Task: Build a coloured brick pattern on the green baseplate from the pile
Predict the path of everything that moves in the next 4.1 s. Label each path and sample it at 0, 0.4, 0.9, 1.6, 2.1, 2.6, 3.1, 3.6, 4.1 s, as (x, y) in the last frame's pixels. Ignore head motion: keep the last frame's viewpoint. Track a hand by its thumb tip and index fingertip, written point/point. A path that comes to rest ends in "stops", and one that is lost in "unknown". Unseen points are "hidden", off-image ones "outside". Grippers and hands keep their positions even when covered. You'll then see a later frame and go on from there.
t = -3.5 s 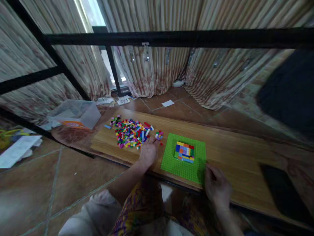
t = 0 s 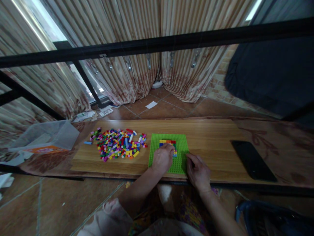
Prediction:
long yellow brick: (136, 154) (136, 154) (136, 154) (136, 154) (136, 154) (136, 154) (136, 154) (136, 154) (146, 157)
left hand: (172, 150)/(175, 152) (173, 150)/(176, 153) (172, 152)/(175, 152) (170, 156)/(176, 152) (171, 155)/(177, 153) (166, 160)/(171, 154) (134, 158)/(136, 154) (134, 157)/(136, 156) (143, 160)/(147, 155)

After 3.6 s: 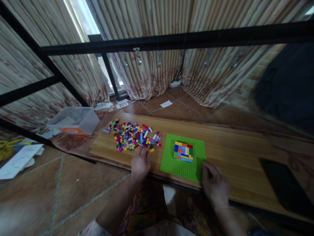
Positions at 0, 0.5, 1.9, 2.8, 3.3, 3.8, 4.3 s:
long light blue brick: (106, 131) (106, 131) (106, 131) (106, 131) (106, 133) (130, 143) (162, 158)
long yellow brick: (152, 151) (160, 155) (152, 154) stops
left hand: (148, 152)/(150, 152) (156, 157)/(161, 154) (150, 156)/(153, 153) (150, 157)/(154, 152) (108, 134)/(103, 126) (115, 137)/(110, 130) (164, 164)/(163, 148)

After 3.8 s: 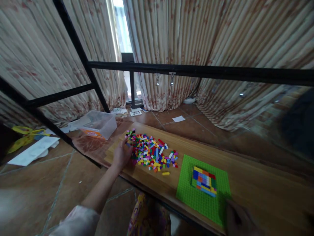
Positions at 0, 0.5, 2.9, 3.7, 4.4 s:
long light blue brick: (146, 157) (181, 182) (175, 177) stops
left hand: (131, 146)/(128, 138) (183, 190)/(184, 171) (155, 171)/(159, 165) (158, 170)/(160, 168) (167, 171)/(167, 175)

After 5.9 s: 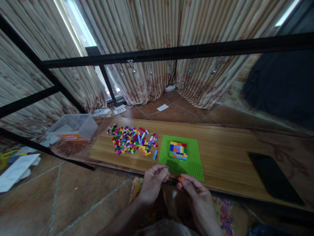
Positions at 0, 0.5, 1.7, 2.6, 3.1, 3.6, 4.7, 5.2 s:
small orange brick: (181, 179) (190, 167) (181, 153) hidden hidden hidden hidden hidden
small dark blue brick: hidden hidden hidden hidden hidden hidden (174, 155) (166, 161)
left hand: (170, 169)/(168, 170) (147, 155)/(148, 154) (144, 152)/(144, 150) (143, 152)/(144, 150) (139, 154)/(142, 148) (147, 154)/(148, 151) (171, 157)/(173, 156) (164, 162)/(167, 160)
right hand: (183, 181)/(182, 176) (190, 170)/(189, 168) (184, 153)/(185, 151) (190, 151)/(191, 150) (211, 161)/(211, 159) (209, 161)/(208, 160) stops

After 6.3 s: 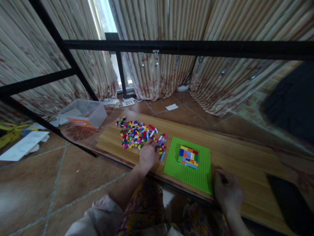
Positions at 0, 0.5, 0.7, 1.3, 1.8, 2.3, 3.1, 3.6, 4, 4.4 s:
small dark brick: hidden (182, 158) (189, 160) (192, 161) hidden hidden hidden hidden hidden hidden
left hand: (157, 148)/(158, 147) (179, 159)/(180, 158) (190, 164)/(190, 161) (193, 164)/(191, 163) (190, 162)/(190, 162) (191, 162)/(190, 163) (191, 171)/(194, 161) (190, 169)/(194, 162) (188, 174)/(194, 162) (162, 163)/(166, 156)

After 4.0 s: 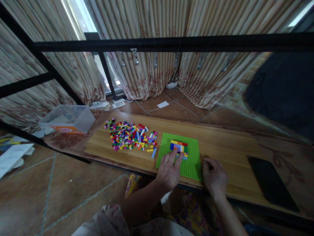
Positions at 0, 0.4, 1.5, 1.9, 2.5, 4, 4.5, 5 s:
small yellow brick: hidden hidden hidden (152, 158) (151, 171) hidden hidden hidden
small lilac brick: hidden hidden hidden hidden hidden (152, 142) (149, 142) (162, 144)
left hand: (179, 167)/(183, 155) (153, 160)/(156, 153) (148, 146)/(151, 148) (153, 157)/(152, 157) (153, 172)/(152, 171) (138, 151)/(142, 148) (138, 151)/(141, 148) (138, 152)/(139, 146)
right hand: (205, 162)/(203, 160) (205, 162)/(203, 161) (205, 163)/(204, 162) (202, 164)/(202, 161) (152, 169)/(152, 174) (152, 144)/(151, 141) (150, 144)/(148, 146) (160, 146)/(159, 146)

